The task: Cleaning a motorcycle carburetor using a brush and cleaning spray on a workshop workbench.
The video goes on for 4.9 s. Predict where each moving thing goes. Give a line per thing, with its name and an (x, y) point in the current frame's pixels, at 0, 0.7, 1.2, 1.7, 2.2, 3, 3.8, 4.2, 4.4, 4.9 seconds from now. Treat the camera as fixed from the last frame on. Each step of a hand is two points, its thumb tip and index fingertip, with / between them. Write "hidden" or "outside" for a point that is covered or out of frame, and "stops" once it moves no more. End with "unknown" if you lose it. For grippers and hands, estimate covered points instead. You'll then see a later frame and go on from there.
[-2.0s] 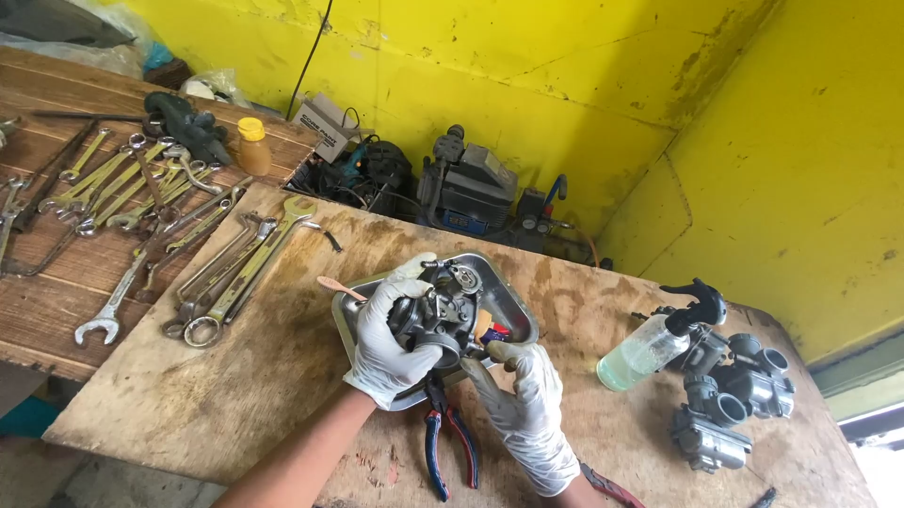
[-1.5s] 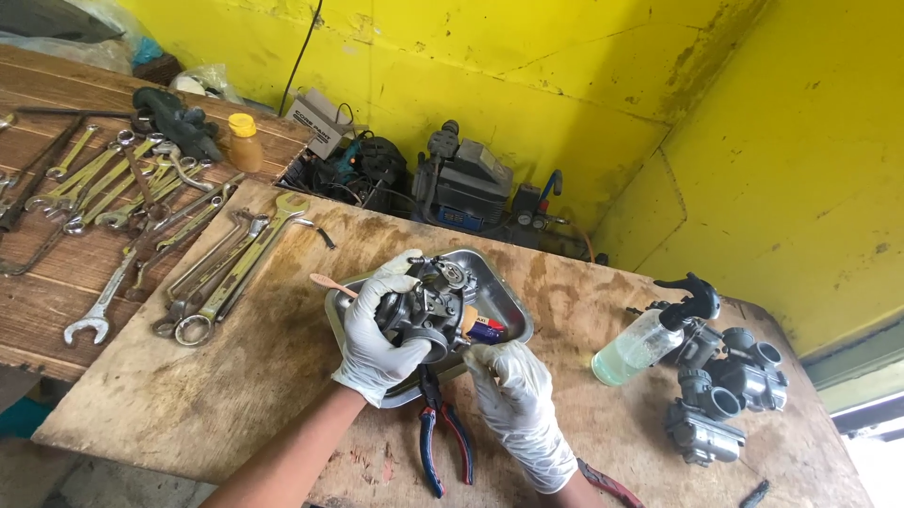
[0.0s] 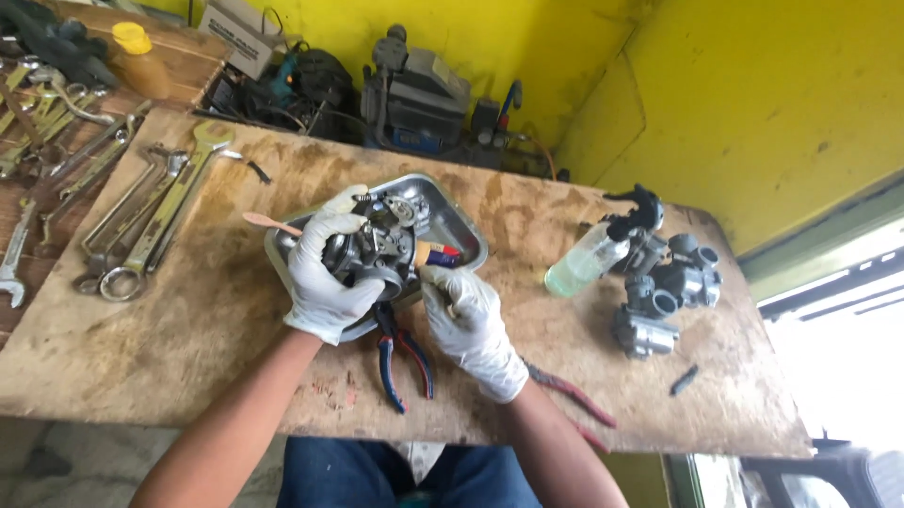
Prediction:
grey metal carburetor: (376, 250) (371, 247) (371, 247) (381, 250) (393, 254) (396, 247) (402, 241) (408, 239) (419, 240) (421, 248)
round metal carburetor cap: (338, 251) (335, 249) (334, 252) (342, 253) (356, 253) (361, 246) (367, 240) (379, 233) (404, 220) (413, 230)
left hand: (392, 261)/(362, 223) (370, 266)/(359, 222) (371, 265)/(357, 223) (374, 272)/(369, 225) (386, 281)/(388, 223) (394, 273)/(387, 199) (385, 283)/(370, 179) (381, 287)/(367, 179) (344, 247)/(370, 171) (430, 300)/(388, 184)
right hand: (428, 281)/(423, 269) (431, 281)/(424, 281) (427, 283)/(422, 276) (392, 310)/(423, 235) (401, 302)/(427, 239) (398, 297)/(437, 233) (411, 286)/(450, 221) (421, 272)/(451, 221) (455, 249)/(452, 238) (444, 264)/(444, 249)

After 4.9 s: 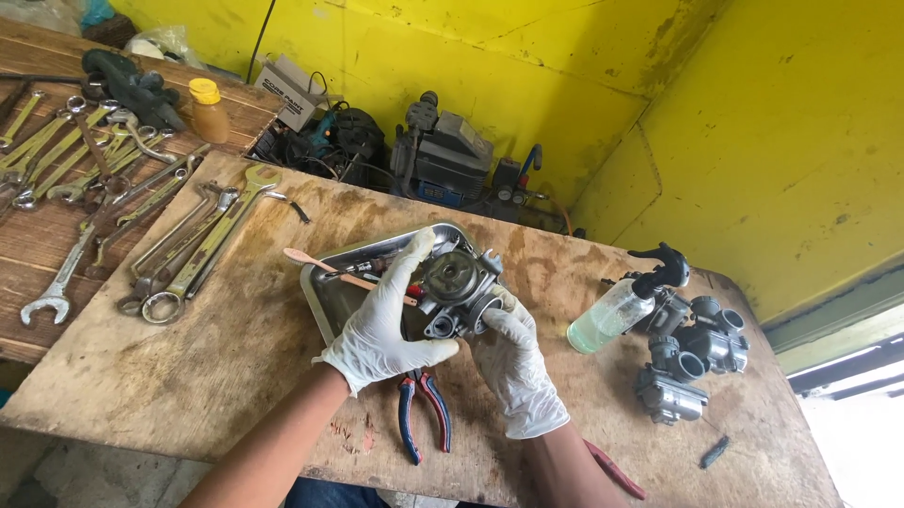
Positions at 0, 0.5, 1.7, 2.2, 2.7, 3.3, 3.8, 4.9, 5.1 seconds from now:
grey metal carburetor: (456, 291) (429, 281) (373, 235) (358, 232) (358, 233) (390, 254) (405, 264) stops
blue and red needle-nose pliers: (420, 392) (420, 392) (420, 392) (407, 365) (399, 336) hidden hidden hidden hidden
black-handled screwdriver: (376, 265) hidden hidden hidden hidden hidden (468, 226) (462, 231) (454, 233)
round metal carburetor cap: (451, 274) (412, 265) (349, 220) (331, 219) (336, 220) (377, 244) (396, 259) (411, 261) (412, 264)
left hand: (462, 343)/(431, 230) (456, 325)/(417, 236) (405, 264)/(356, 218) (406, 262)/(342, 215) (404, 269)/(339, 214) (420, 293)/(365, 220) (427, 302)/(380, 230) (421, 296)/(391, 235) (422, 298)/(395, 237)
right hand: (477, 308)/(478, 293) (459, 306)/(451, 268) (464, 385)/(476, 383) (434, 372)/(452, 373) (410, 320)/(416, 314) (395, 266)/(403, 240) (429, 234)/(448, 215) (444, 240)/(456, 213) (439, 242)/(449, 215)

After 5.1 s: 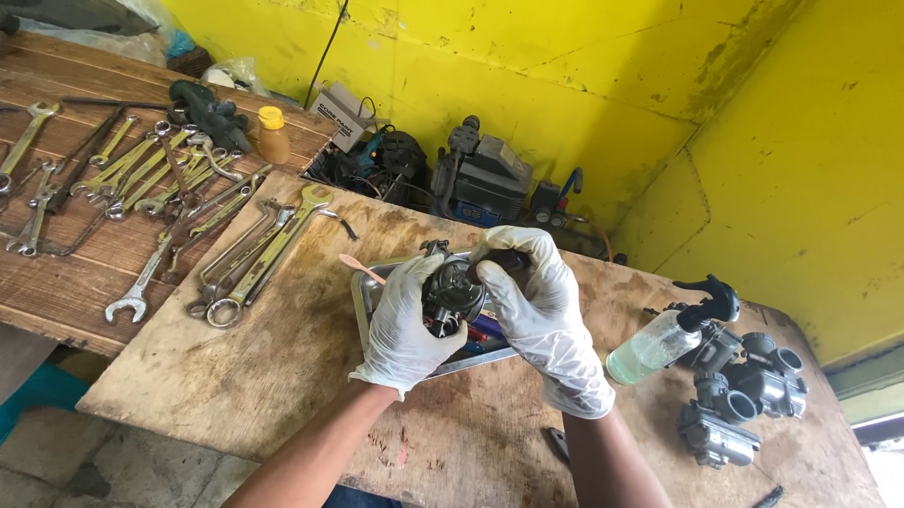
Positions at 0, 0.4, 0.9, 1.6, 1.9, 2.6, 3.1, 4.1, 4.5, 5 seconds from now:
grey metal carburetor: (451, 289) (452, 293) (455, 309) (477, 322) (478, 324) (473, 322) (472, 323) (531, 398) (542, 423) (541, 417)
black-handled screwdriver: (503, 261) (498, 266) (512, 278) (537, 299) (508, 283) (494, 258) (490, 260) (577, 370) (590, 379) (580, 365)
round metal carburetor cap: (455, 285) (456, 287) (460, 302) (481, 316) (485, 316) (480, 310) (479, 309) (546, 389) (555, 415) (551, 405)
left hand: (462, 319)/(440, 259) (463, 320)/(445, 259) (467, 325)/(463, 268) (483, 350)/(477, 287) (486, 348)/(477, 284) (479, 347)/(466, 280) (481, 350)/(466, 279) (528, 419)/(541, 360) (552, 457)/(551, 380) (540, 486)/(546, 373)
right hand: (484, 267)/(494, 242) (476, 269)/(483, 235) (501, 250)/(475, 292) (515, 259)/(493, 253) (526, 226)/(505, 254) (469, 271)/(499, 228) (477, 263)/(479, 235) (585, 385)/(586, 351) (580, 385)/(578, 362) (558, 377)/(572, 378)

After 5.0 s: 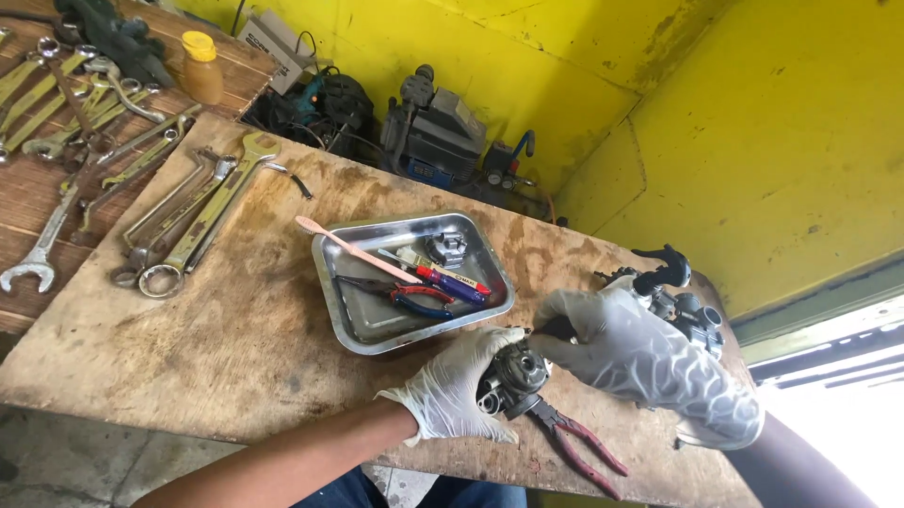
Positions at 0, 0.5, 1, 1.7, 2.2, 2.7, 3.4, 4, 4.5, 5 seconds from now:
grey metal carburetor: (513, 378) (508, 359) (456, 265) (462, 277) (466, 287) stops
black-handled screwdriver: (554, 330) (574, 378) (562, 308) (517, 346) (498, 357) (499, 349) (501, 360) (486, 355) stops
round metal carburetor cap: (523, 367) (522, 357) (469, 269) (476, 285) (477, 299) (475, 298) (469, 304) stops
left hand: (511, 441)/(519, 337) (505, 398)/(516, 319) (456, 293)/(467, 234) (455, 308)/(486, 249) (452, 280)/(495, 268) (454, 278)/(490, 263) (467, 319)/(492, 267) (475, 310)/(489, 261) (477, 313)/(489, 261) (476, 302)/(489, 262)
right hand: (533, 342)/(545, 342) (574, 387)/(571, 376) (555, 317)/(555, 301) (510, 347)/(506, 333) (501, 358)/(497, 366) (504, 350)/(497, 353) (503, 341)/(474, 351) (475, 356)/(464, 358) (472, 357)/(479, 335) (481, 347)/(464, 324)

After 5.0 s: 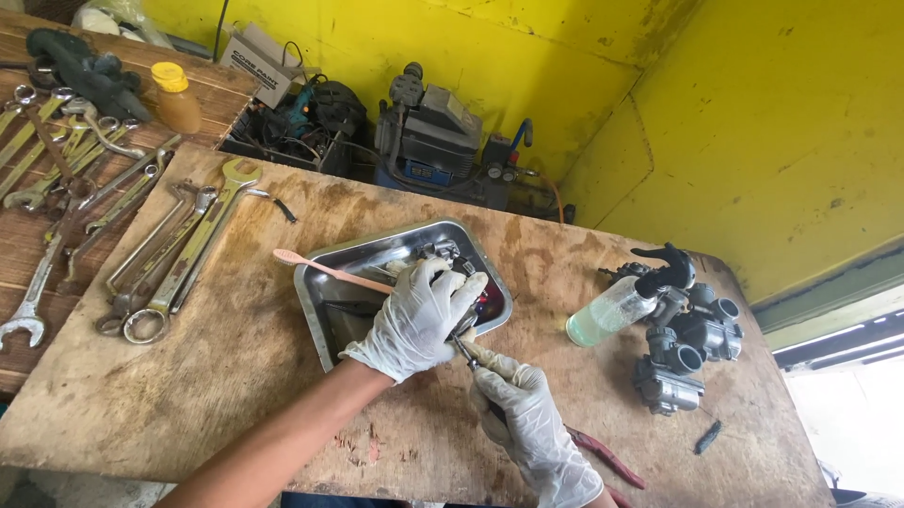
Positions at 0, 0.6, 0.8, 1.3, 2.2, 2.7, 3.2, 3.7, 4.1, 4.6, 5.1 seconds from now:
black-handled screwdriver: (480, 377) (480, 372) (479, 369) (492, 389) (510, 412) (506, 413) (508, 412) (501, 417) (498, 410) (515, 415) (491, 386)
left hand: (472, 320)/(480, 278) (461, 317)/(483, 279) (469, 325)/(480, 280) (467, 325)/(480, 278) (469, 326)/(480, 279) (468, 326)/(479, 278) (469, 326)/(478, 278) (469, 325)/(478, 279) (468, 327)/(478, 279) (467, 333)/(478, 278) (457, 351)/(480, 282)
right hand: (478, 370)/(460, 344) (476, 394)/(467, 345) (484, 382)/(479, 357) (482, 384)/(484, 366) (486, 400)/(511, 369) (487, 406)/(510, 365) (489, 414)/(516, 364) (474, 408)/(511, 356) (482, 399)/(495, 360) (495, 404)/(508, 372) (481, 389)/(495, 368)

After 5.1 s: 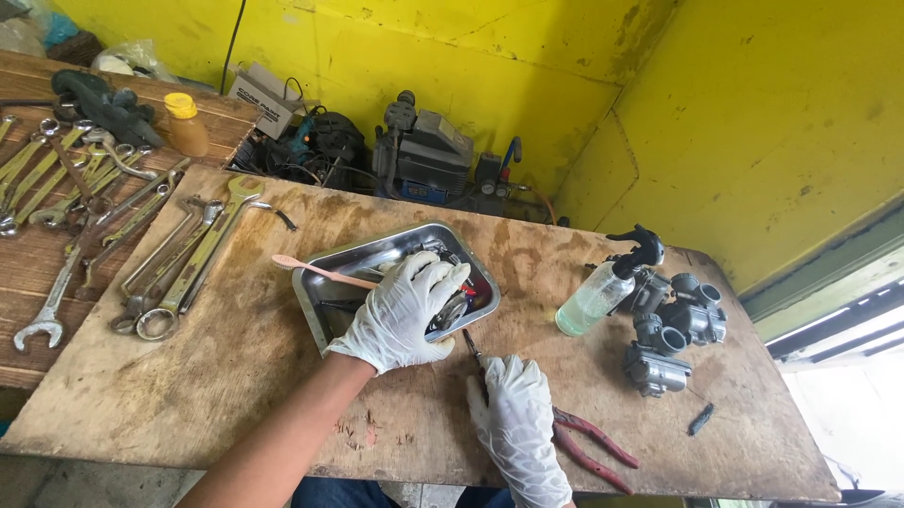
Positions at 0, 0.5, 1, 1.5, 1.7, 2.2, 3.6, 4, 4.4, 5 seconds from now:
grey metal carburetor: (445, 303) (442, 308) (443, 308) (434, 301) (432, 298) (432, 298) (422, 289) stops
black-handled screwdriver: (480, 363) (483, 375) (487, 394) stops
round metal carburetor cap: (451, 312) (450, 313) (450, 313) (443, 311) (445, 312) (461, 314) (478, 325) hidden hidden hidden
left hand: (449, 336)/(466, 266) (442, 329)/(467, 265) (441, 336)/(466, 268) (432, 336)/(450, 263) (437, 334)/(450, 262) (434, 328)/(451, 257) (421, 332)/(431, 245) (424, 331)/(434, 246) stops
right hand: (475, 376)/(487, 355) (442, 323)/(446, 322) (486, 303)/(489, 297) (466, 307)/(468, 294) (437, 313)/(455, 280) (439, 329)/(461, 286) (460, 325)/(480, 288) (438, 331)/(436, 301) (441, 328)/(436, 303) (433, 322)/(431, 306)

